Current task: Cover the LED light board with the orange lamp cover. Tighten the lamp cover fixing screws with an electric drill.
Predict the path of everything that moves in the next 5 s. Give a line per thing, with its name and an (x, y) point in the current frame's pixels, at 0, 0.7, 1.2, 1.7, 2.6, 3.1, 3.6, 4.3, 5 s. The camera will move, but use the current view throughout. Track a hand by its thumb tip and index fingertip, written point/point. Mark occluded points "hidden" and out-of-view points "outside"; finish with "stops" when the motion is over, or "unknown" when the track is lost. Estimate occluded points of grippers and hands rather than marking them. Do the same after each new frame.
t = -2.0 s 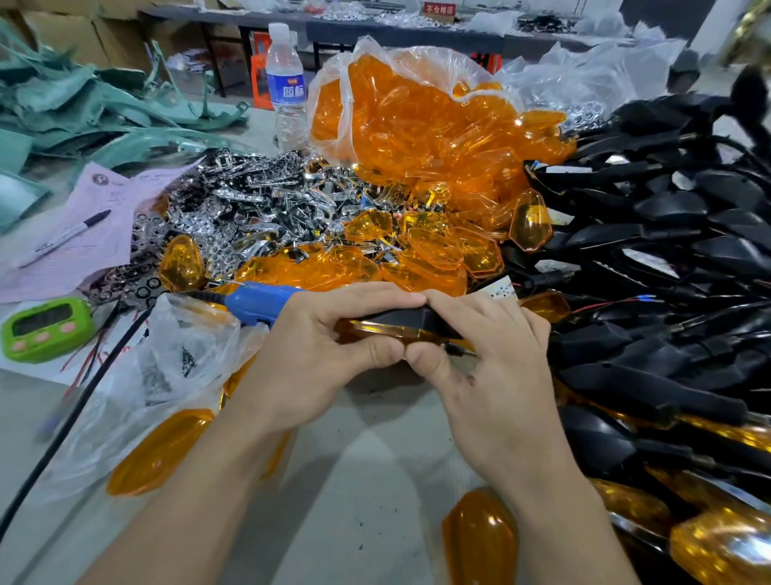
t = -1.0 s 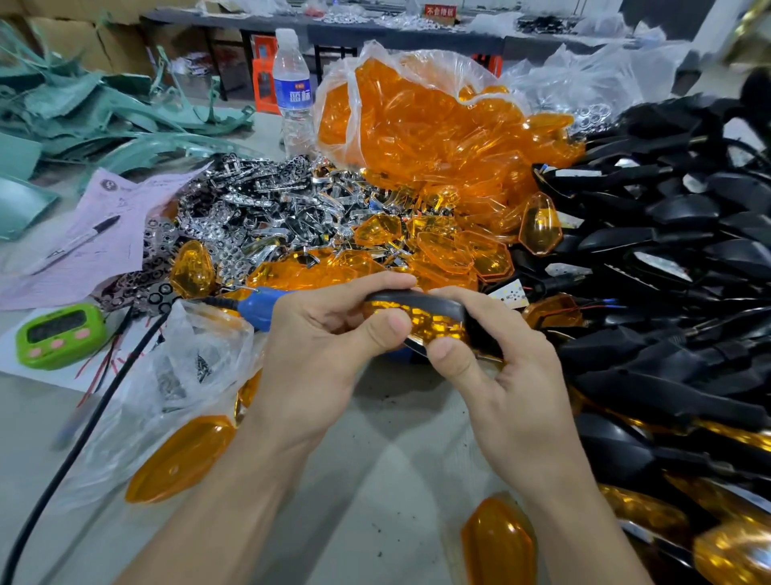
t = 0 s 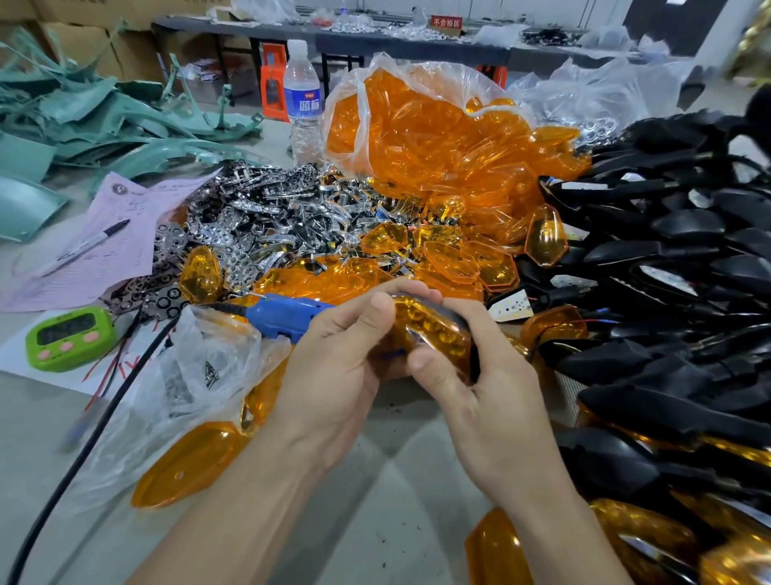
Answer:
black turn signal with orange cover: (431, 330) (421, 336) (404, 337) (395, 339) (396, 366) (389, 344) (340, 280) (152, 324) (223, 309)
left hand: (390, 289)/(425, 289) (392, 290)/(413, 305) (372, 286)/(390, 303) (360, 301)/(362, 316) (364, 312)/(373, 316) (411, 314)/(412, 329) (326, 251)/(376, 277) (139, 275)/(171, 279) (176, 257)/(247, 290)
right hand: (416, 341)/(422, 303) (396, 359)/(433, 297) (403, 358)/(416, 300) (402, 393)/(427, 296) (373, 396)/(420, 378) (371, 367)/(386, 358) (315, 313)/(357, 337) (218, 356)/(212, 357) (279, 320)/(286, 332)

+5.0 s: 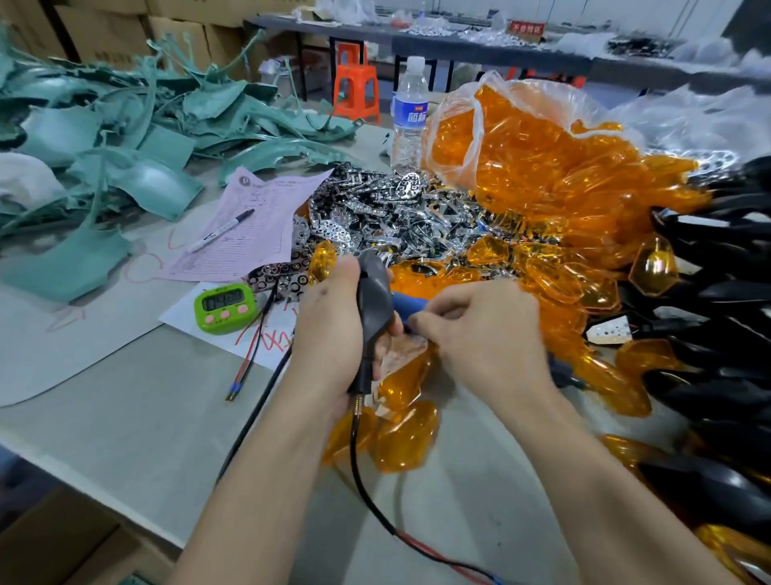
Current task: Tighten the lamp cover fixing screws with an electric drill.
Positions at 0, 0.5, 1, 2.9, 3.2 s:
black turn signal with orange cover: (373, 302) (487, 333) (489, 337) hidden (423, 307)
blue electric screwdriver: (412, 309) (412, 309) (412, 309) (539, 264) (757, 205)
left hand: (344, 255)/(393, 288) (470, 297)/(485, 348) (469, 311)/(467, 354) unknown
right hand: (412, 317)/(422, 329) (508, 330)/(512, 317) (502, 347)/(507, 343) (557, 313)/(555, 239) (616, 242)/(674, 218)

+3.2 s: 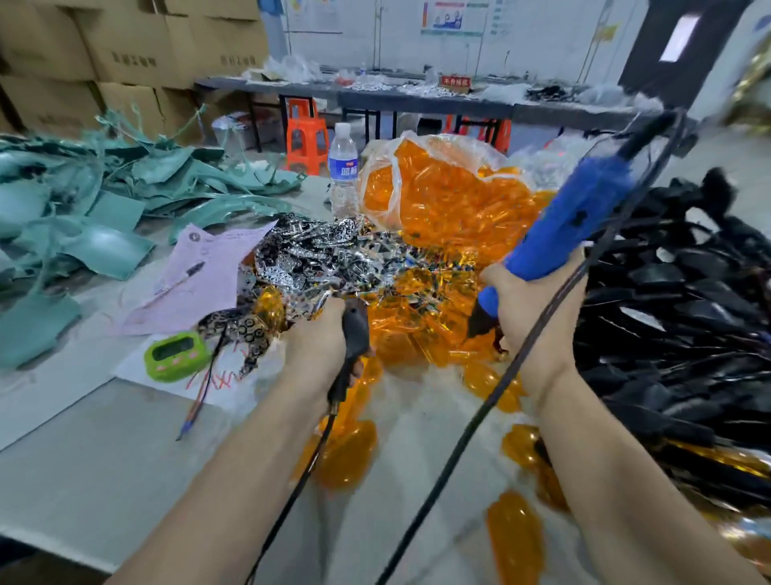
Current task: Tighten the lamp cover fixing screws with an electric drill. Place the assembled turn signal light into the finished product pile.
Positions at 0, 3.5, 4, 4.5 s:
black turn signal with orange cover: (354, 333) (392, 341) (371, 331) (345, 318)
blue electric screwdriver: (557, 235) (567, 303) (460, 290) (380, 355)
left hand: (339, 299)/(362, 336) (388, 305)/(385, 360) unknown
right hand: (488, 266)/(523, 245) (486, 297)/(516, 256) (421, 296)/(445, 291) (387, 364)/(414, 350)

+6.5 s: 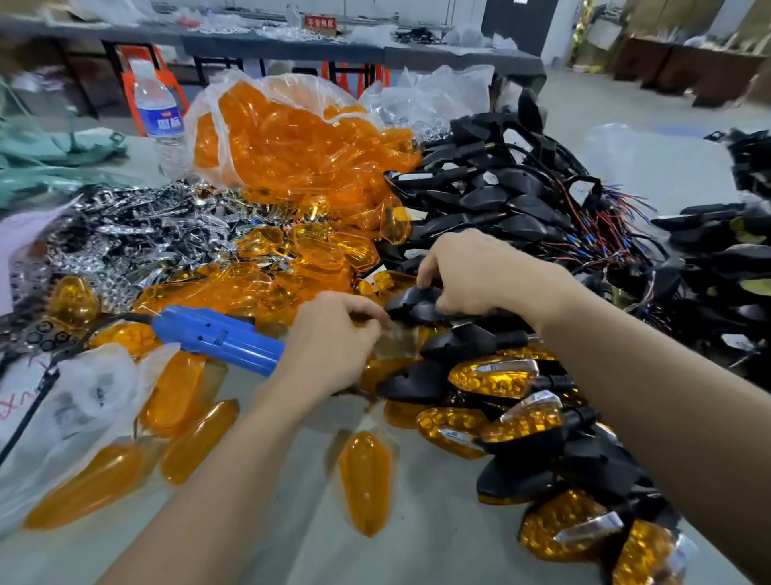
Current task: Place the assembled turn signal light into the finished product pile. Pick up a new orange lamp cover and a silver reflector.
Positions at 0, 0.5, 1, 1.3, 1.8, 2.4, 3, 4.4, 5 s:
orange lamp cover: hidden hidden (328, 298) (304, 283) (208, 272) (229, 287) (242, 302) (234, 307) (226, 310)
silver reflector strip: hidden hidden hidden hidden hidden hidden (253, 317) (261, 300) (263, 314)
left hand: (375, 316)/(389, 320) (310, 307)/(325, 304) (315, 318)/(323, 287) (314, 282)/(318, 270) (202, 265)/(210, 248) (217, 289)/(227, 261) (241, 295)/(241, 266) (240, 307)/(222, 273) (240, 300)/(224, 283)
right hand: (435, 298)/(412, 285) (363, 302)/(356, 277) (350, 317)/(328, 266) (320, 288)/(284, 216) (266, 260)/(260, 260) (275, 261)/(273, 267) (260, 308)/(245, 305) (281, 306)/(273, 285) (275, 317)/(265, 298)

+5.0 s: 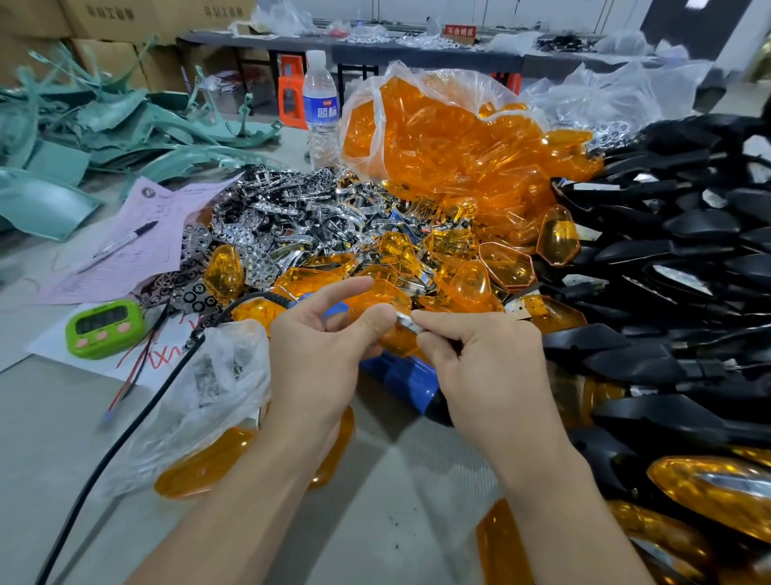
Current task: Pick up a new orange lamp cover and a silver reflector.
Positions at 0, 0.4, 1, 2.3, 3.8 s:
orange lamp cover: (376, 311) (375, 317) (373, 309) (407, 308) (391, 314)
silver reflector strip: (407, 322) (390, 329) (399, 324) (435, 324) (413, 318)
left hand: (394, 303)/(377, 280) (377, 316)/(360, 288) (392, 302)/(369, 256) (421, 336)/(421, 267) (394, 330)/(388, 280)
right hand: (421, 328)/(412, 304) (409, 335)/(401, 326) (409, 327)/(401, 334) (440, 323)/(430, 281) (434, 316)/(425, 293)

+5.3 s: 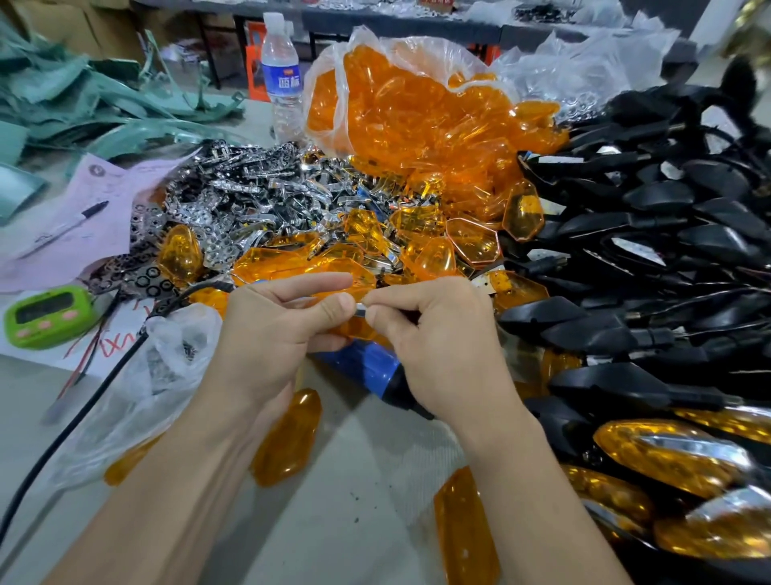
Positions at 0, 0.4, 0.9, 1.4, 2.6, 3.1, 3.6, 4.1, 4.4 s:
orange lamp cover: (352, 316) (355, 324) (363, 313) (365, 301) (367, 281) (373, 304) (372, 304) (350, 282) (350, 273)
silver reflector strip: (361, 309) (363, 314) (376, 308) (384, 303) (389, 291) (393, 281) (388, 319) (364, 291) (358, 277)
left hand: (355, 302)/(358, 282) (354, 308)/(361, 294) (372, 304)/(370, 283) (375, 300)/(369, 262) (381, 273)/(373, 295) (384, 306)/(371, 277) (384, 304)/(384, 255) (342, 281)/(348, 256) (337, 279)/(349, 259)
right hand: (374, 306)/(371, 313) (378, 309)/(362, 307) (384, 308)/(379, 292) (393, 300)/(381, 282) (394, 282)/(388, 247) (386, 292)/(393, 262) (377, 296)/(377, 280) (382, 293)/(375, 256) (357, 308)/(352, 271)

